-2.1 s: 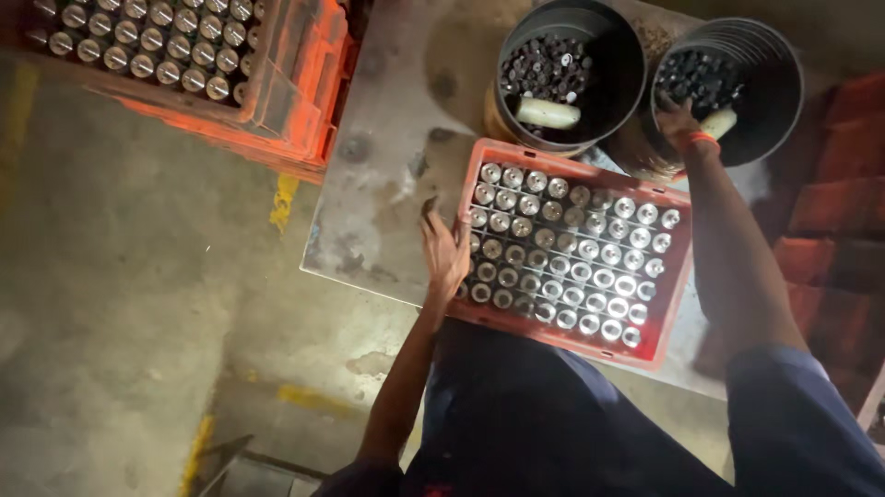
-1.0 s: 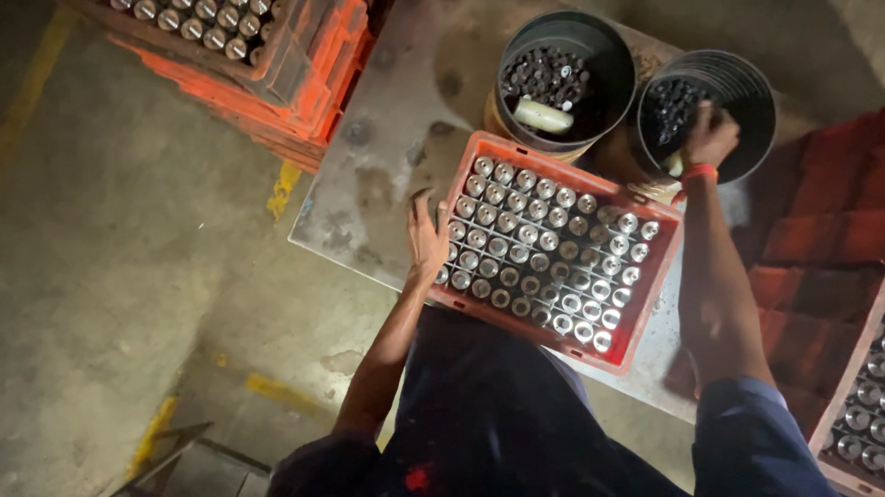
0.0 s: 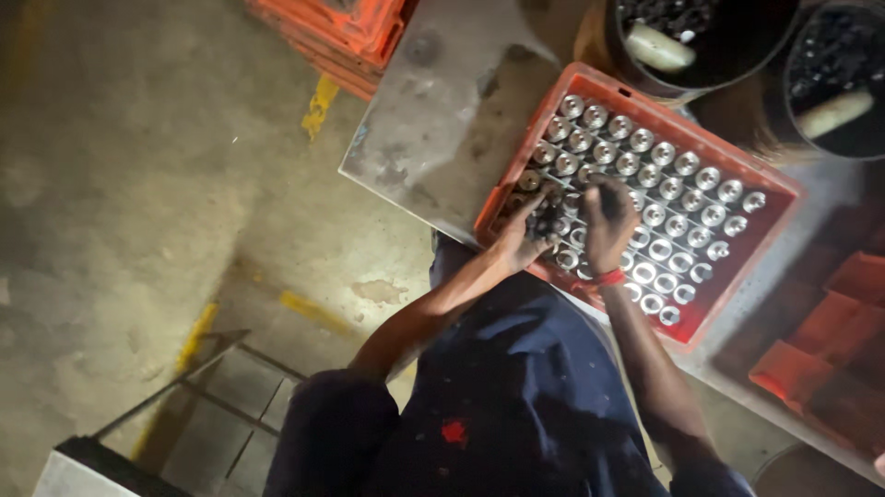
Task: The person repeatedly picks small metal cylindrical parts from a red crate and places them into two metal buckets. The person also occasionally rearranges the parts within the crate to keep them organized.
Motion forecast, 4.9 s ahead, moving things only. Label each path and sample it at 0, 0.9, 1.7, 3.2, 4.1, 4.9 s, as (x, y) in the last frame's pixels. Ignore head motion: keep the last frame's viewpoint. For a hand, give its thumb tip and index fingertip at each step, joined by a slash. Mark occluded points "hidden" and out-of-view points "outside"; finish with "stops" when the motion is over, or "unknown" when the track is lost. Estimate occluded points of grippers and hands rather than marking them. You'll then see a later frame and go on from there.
handful of small black parts: (549, 221) (530, 239) (532, 232) (519, 226) (523, 231) (536, 243)
left hand: (539, 197)/(553, 202) (534, 212)/(538, 233) (526, 201)/(534, 184) (515, 189)/(538, 192) (525, 204)/(541, 209) (543, 212)/(558, 211)
right hand: (586, 188)/(585, 186) (543, 231)/(545, 215) (543, 210)/(539, 201) (569, 165)/(565, 157) (588, 179)/(583, 168) (609, 202)/(599, 189)

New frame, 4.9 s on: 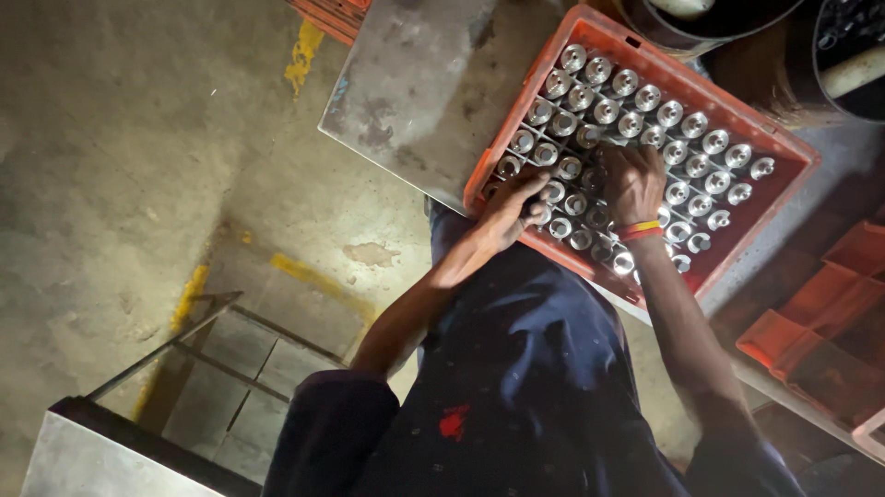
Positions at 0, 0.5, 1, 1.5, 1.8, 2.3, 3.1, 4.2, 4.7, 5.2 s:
handful of small black parts: (534, 207) (554, 219) (542, 205) (563, 209) (558, 212) (580, 231) (582, 224) (594, 232) (577, 208) (585, 212)
left hand: (542, 174)/(558, 173) (564, 189)/(568, 199) (549, 175)/(556, 184) (569, 184)/(582, 195) (561, 183)/(565, 204) (596, 205)/(598, 219) (590, 221)/(601, 196) (609, 228)/(614, 215) (556, 167)/(608, 180) (555, 167)/(613, 181)
right hand: (613, 163)/(603, 149) (595, 199)/(595, 192) (637, 173)/(633, 157) (645, 196)/(658, 180) (647, 180)/(648, 170) (604, 232)/(604, 222) (627, 219)/(631, 209) (604, 236)/(594, 228) (700, 216)/(696, 205) (614, 234)/(631, 213)

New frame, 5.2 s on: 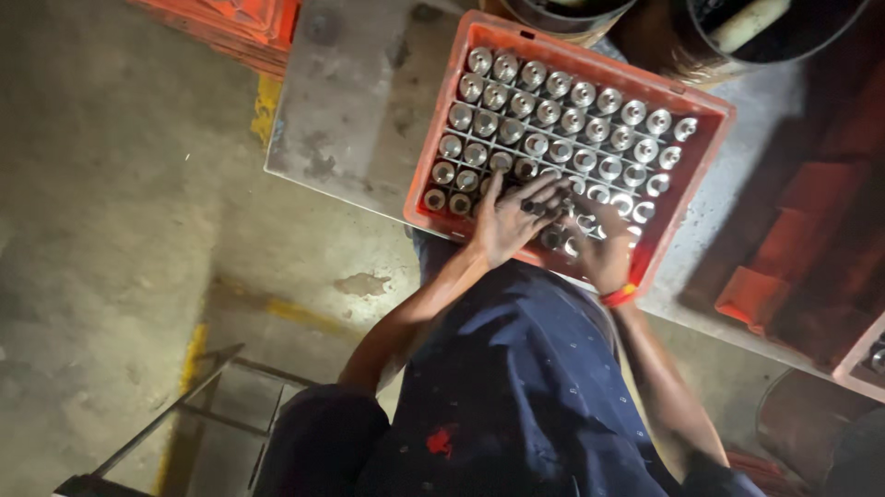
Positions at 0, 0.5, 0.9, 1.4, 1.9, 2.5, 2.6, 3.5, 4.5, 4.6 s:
handful of small black parts: (534, 207) (485, 202) (433, 182) (440, 174) hidden hidden hidden hidden hidden hidden
left hand: (495, 169)/(555, 172) (449, 164)/(510, 164) (388, 156)/(452, 138) (396, 153)/(456, 132) (440, 161)/(486, 147) (414, 165)/(464, 150) (413, 167)/(462, 152) (425, 142)/(470, 136) (513, 180)/(543, 183) (516, 177)/(543, 180)
right hand: (567, 224)/(579, 200) (500, 209)/(510, 195) (517, 103)/(528, 87) (490, 97)/(491, 81) (529, 126)/(534, 116) (523, 105)/(519, 80) (589, 71)/(593, 44) outside (506, 181)/(516, 180) (494, 198)/(507, 189)

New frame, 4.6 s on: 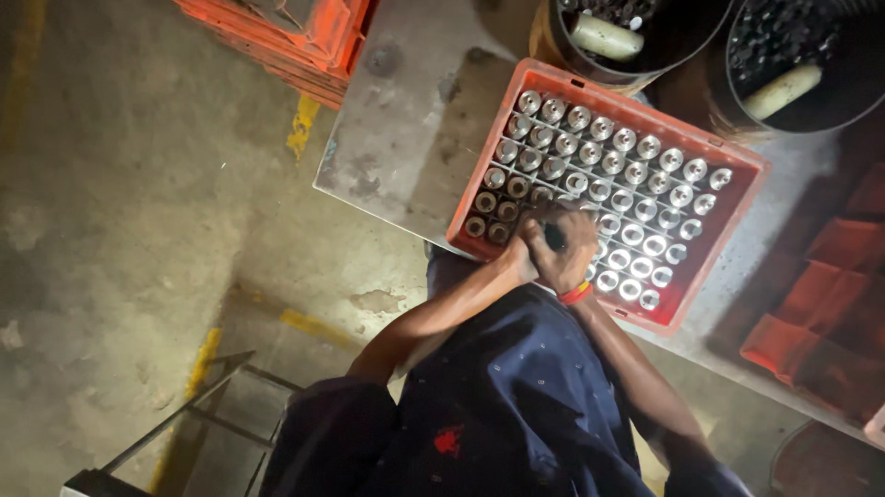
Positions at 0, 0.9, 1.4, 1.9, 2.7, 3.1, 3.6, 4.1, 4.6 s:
handful of small black parts: (552, 235) (509, 213) (533, 249) (493, 213) (495, 224) (495, 222) (514, 230) (516, 228) (522, 228)
left hand: (548, 206)/(574, 211) (498, 187)/(519, 193) (534, 221)/(542, 221) (497, 189)/(510, 197) (500, 200)/(507, 204) (494, 198)/(509, 201) (518, 202)/(523, 203) (516, 202)/(527, 213) (521, 197)/(529, 208)
right hand: (530, 225)/(543, 218) (577, 144)/(568, 132) (543, 236)/(547, 226) (564, 199)/(568, 186) (575, 200)/(582, 191) (588, 161)/(581, 146) (578, 175)/(591, 160) (614, 184)/(626, 176) (596, 171)/(601, 159)

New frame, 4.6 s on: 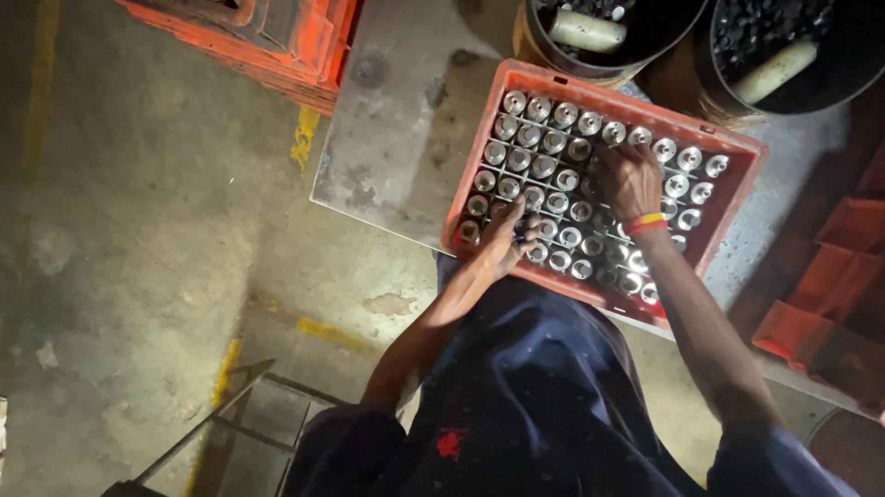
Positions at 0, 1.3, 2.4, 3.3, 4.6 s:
handful of small black parts: (524, 228) (563, 237) (550, 236) (561, 244) (553, 237)
left hand: (520, 197)/(530, 208) (568, 204)/(581, 208) (551, 209)/(563, 218) (574, 214)/(581, 229) (557, 208)/(567, 222)
right hand: (595, 165)/(599, 153) (616, 203)/(621, 194) (676, 195)/(682, 187) (653, 220)/(664, 208) (706, 154)/(715, 154)

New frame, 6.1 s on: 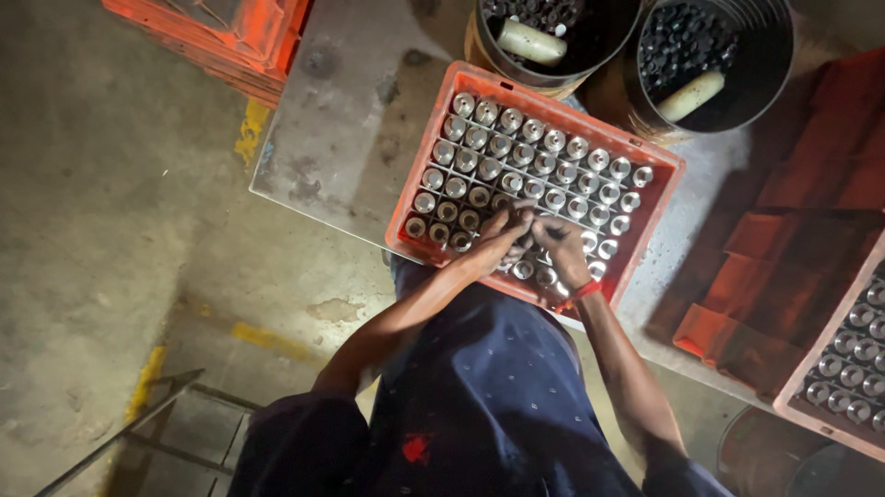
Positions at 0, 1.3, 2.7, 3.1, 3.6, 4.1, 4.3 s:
handful of small black parts: (520, 235) (471, 237) (471, 228) (452, 231) (450, 240) (437, 222) (445, 210)
left hand: (527, 218)/(535, 206) (479, 212)/(488, 218) (474, 211)/(487, 205) (449, 202)/(461, 213) (453, 212)/(461, 220) (439, 191)/(443, 195) (444, 181)/(449, 188)
right hand: (536, 224)/(531, 216) (579, 151)/(580, 146) (511, 199)/(521, 176) (546, 144)/(548, 135) (540, 142)/(535, 135) (637, 86)/(638, 104) (640, 51)/(654, 25)

